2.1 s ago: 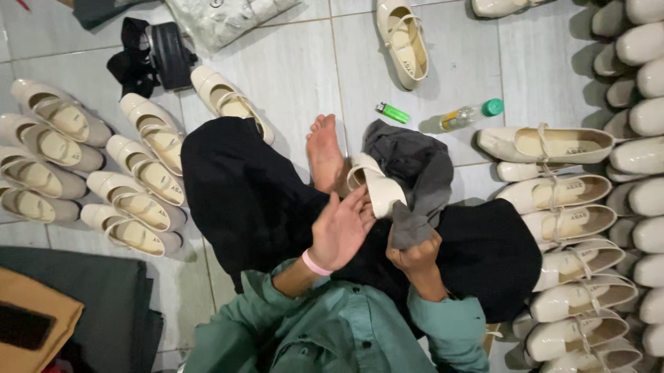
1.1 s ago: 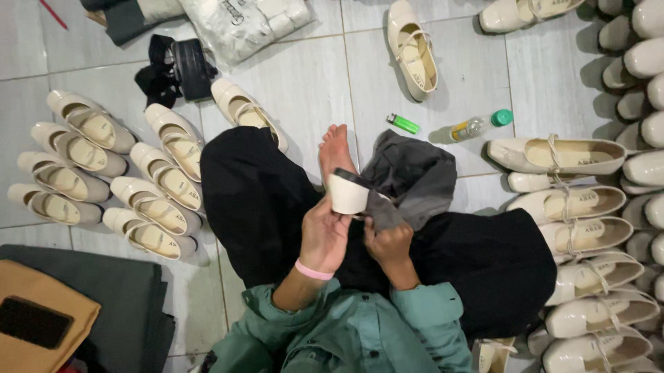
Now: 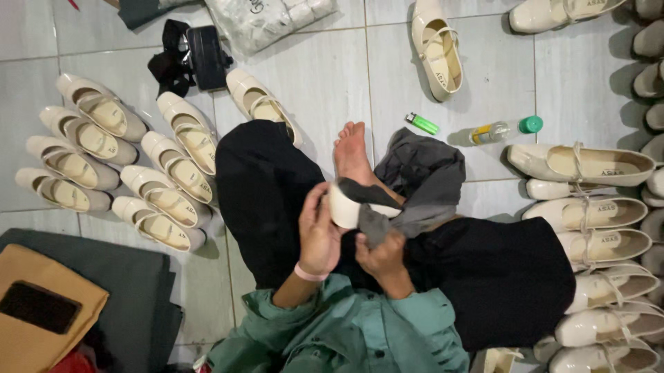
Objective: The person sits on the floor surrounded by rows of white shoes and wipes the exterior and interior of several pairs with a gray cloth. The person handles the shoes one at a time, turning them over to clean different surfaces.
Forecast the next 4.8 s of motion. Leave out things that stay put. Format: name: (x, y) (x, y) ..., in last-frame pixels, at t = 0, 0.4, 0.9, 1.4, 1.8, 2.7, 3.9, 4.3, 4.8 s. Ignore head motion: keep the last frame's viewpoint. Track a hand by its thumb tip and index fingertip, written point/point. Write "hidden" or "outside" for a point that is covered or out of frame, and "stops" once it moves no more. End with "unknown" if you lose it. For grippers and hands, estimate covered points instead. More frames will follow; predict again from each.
cream Mary Jane shoe: (360, 203) (356, 174) (363, 173) (384, 199) (391, 204) (383, 182) (416, 183) (421, 190) (426, 214)
gray cloth: (419, 184) (421, 183) (424, 183) (430, 187) (434, 180) (445, 182) (452, 222) (482, 191) (492, 175)
clear plastic bottle with green cap: (503, 131) (503, 131) (503, 131) (503, 131) (503, 131) (503, 131) (503, 131) (503, 131) (520, 122)
left hand: (328, 196)/(335, 182) (356, 217)/(355, 191) (353, 213)/(361, 202) (363, 230)/(368, 203) (368, 213)/(376, 202) (364, 168)/(389, 154) (390, 178)/(429, 182) (381, 198)/(419, 204) (394, 241)/(412, 207)
right hand: (361, 231)/(370, 218) (377, 255)/(385, 251) (361, 228)/(372, 240) (404, 228)/(402, 242) (390, 220)/(405, 212) (447, 214)/(443, 211) (395, 268)/(409, 261) (541, 195)/(534, 197) (520, 126)/(548, 119)

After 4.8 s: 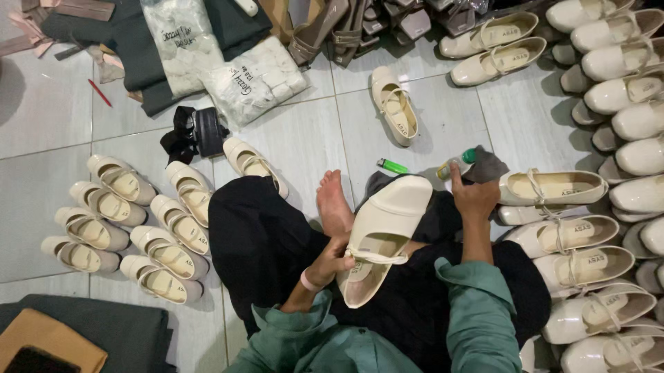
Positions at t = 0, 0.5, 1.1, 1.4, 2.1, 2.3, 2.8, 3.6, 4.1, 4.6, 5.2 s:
cream Mary Jane shoe: (381, 238) (350, 240) (360, 250) (368, 250) (372, 245) (380, 246) (391, 250) (392, 244) (376, 230) (367, 221) (365, 226)
gray cloth: (441, 207) (436, 203) (433, 199) (425, 197) (408, 211) (409, 205) (416, 213) (418, 208) (429, 215) (429, 213) (425, 201)
clear plastic bottle with green cap: (456, 165) (475, 169) (480, 164) (458, 164) stops
left hand: (352, 262)/(371, 236) (324, 245)/(355, 279) (356, 277)/(350, 208) (372, 265)/(360, 210) (369, 253)/(364, 209) (373, 252)/(370, 212) (385, 254)/(375, 221) (386, 254)/(376, 219) (360, 222)/(368, 192) (342, 200)/(373, 195) (351, 210)/(374, 207)
right hand: (452, 164)/(472, 157) (500, 160)/(496, 169) (512, 159)/(508, 169) (458, 166)/(473, 165) (422, 249)/(437, 232) (420, 253)/(438, 238) (432, 245)/(438, 243) (429, 254)/(429, 255) (436, 248)/(434, 241) (462, 222)/(478, 211) (463, 161)/(486, 155)

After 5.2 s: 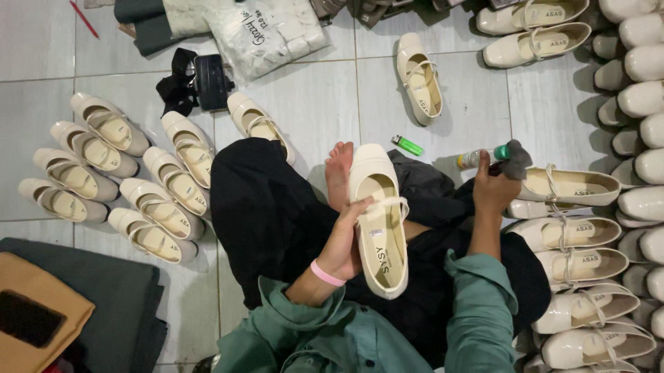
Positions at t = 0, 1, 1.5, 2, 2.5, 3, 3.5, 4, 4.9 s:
cream Mary Jane shoe: (379, 219) (373, 219) (359, 206) (352, 193) (355, 197) (361, 209) stops
gray cloth: (436, 190) (441, 198) (438, 199) (418, 191) (408, 194) (413, 196) (415, 200) (420, 203) (416, 199)
clear plastic bottle with green cap: (481, 157) (525, 169) (496, 162) (463, 158) (469, 166) stops
left hand: (367, 200)/(390, 198) (358, 208)/(353, 188) (360, 210)/(341, 180) (342, 183)/(340, 173) (350, 188)/(345, 179) (355, 190)/(353, 189) (358, 193)/(352, 189) (358, 230)/(339, 187) (337, 257)/(333, 252)
right hand: (482, 152)/(508, 148) (541, 179)/(517, 164) (538, 166)/(530, 174) (483, 164)/(493, 167) (378, 231)/(389, 235) (364, 233)/(374, 234) (368, 232)/(380, 239) (368, 234)/(378, 234) (374, 235)/(386, 238)

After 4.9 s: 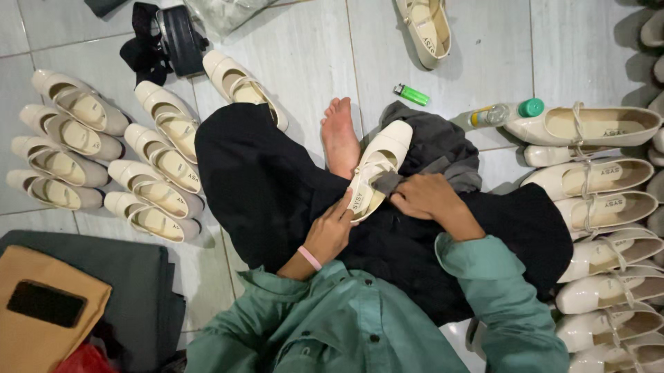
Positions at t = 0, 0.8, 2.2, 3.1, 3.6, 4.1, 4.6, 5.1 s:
gray cloth: (436, 151) (431, 144) (432, 147) (435, 153) (452, 156) (443, 149) stops
clear plastic bottle with green cap: (503, 113) (503, 113) (503, 113) (503, 113) (503, 113) (490, 113) (509, 111) (576, 116)
left hand: (352, 221)/(348, 216) (354, 221)/(352, 203) (354, 222)/(351, 190) (354, 224)/(352, 191) (352, 223)/(352, 194) (359, 221)/(352, 189) (362, 213)/(348, 183) (371, 221)/(362, 188)
right hand: (390, 195)/(402, 195) (382, 179)/(396, 184) (375, 186)/(379, 185) (382, 192)/(389, 192) (557, 131)/(567, 134) (500, 110)/(517, 109) (552, 108)/(559, 126) (574, 132)/(565, 114)

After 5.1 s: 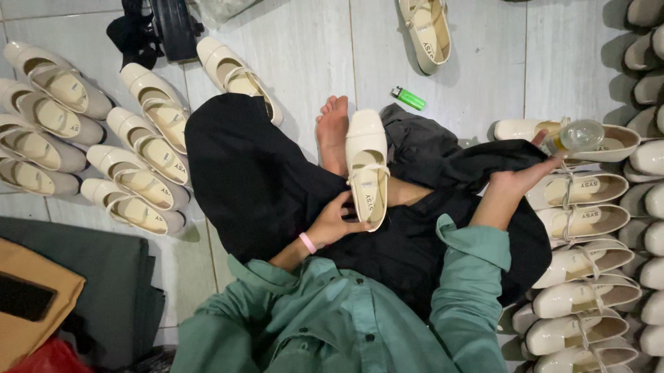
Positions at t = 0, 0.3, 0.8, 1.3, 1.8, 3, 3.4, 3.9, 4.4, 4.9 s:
cream Mary Jane shoe: (367, 170) (357, 167) (351, 171) (350, 175) (355, 173) (353, 173) (370, 167) (382, 193) (356, 174) (355, 176)
gray cloth: (444, 155) (434, 153) (422, 151) (419, 161) (421, 165) (421, 161) (429, 162) (414, 156) stops
clear plastic bottle with green cap: (573, 138) (570, 139) (485, 109) (478, 101) stops
left hand: (368, 226)/(359, 192) (369, 222)/(359, 184) (378, 222)/(357, 187) (383, 226)/(361, 190) (381, 229)/(365, 197) (384, 230)/(370, 192) (381, 226)/(371, 184) (336, 187)/(358, 171) (342, 141)/(340, 118) (344, 134)/(347, 129)
right hand: (567, 153)/(559, 134) (565, 154)/(550, 129) (501, 109)/(506, 119) (385, 226)/(399, 229) (375, 217)/(387, 222) (373, 218)/(387, 220) (384, 218)/(400, 225) (396, 225)/(404, 213) (375, 193)/(395, 197) (370, 190)/(379, 191)

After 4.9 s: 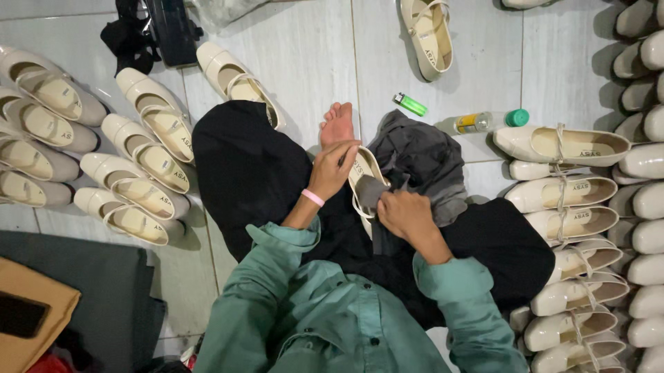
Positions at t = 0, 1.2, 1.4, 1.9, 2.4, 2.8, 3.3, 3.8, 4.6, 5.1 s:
cream Mary Jane shoe: (366, 190) (366, 190) (365, 189) (362, 189) (363, 191) (364, 190) (366, 190) (367, 191) (363, 186) (393, 190)
gray cloth: (419, 169) (420, 162) (419, 161) (418, 159) (419, 159) (423, 160) (421, 161) (420, 161) (422, 157) (433, 168)
right hand: (379, 202)/(388, 203) (372, 183)/(385, 182) (372, 183)/(383, 183) (364, 185)/(376, 187) (369, 191)/(378, 188) (370, 194)/(378, 193) (373, 201)/(381, 198) (377, 202)/(386, 197) (368, 179)/(373, 176) (491, 204)/(481, 192)

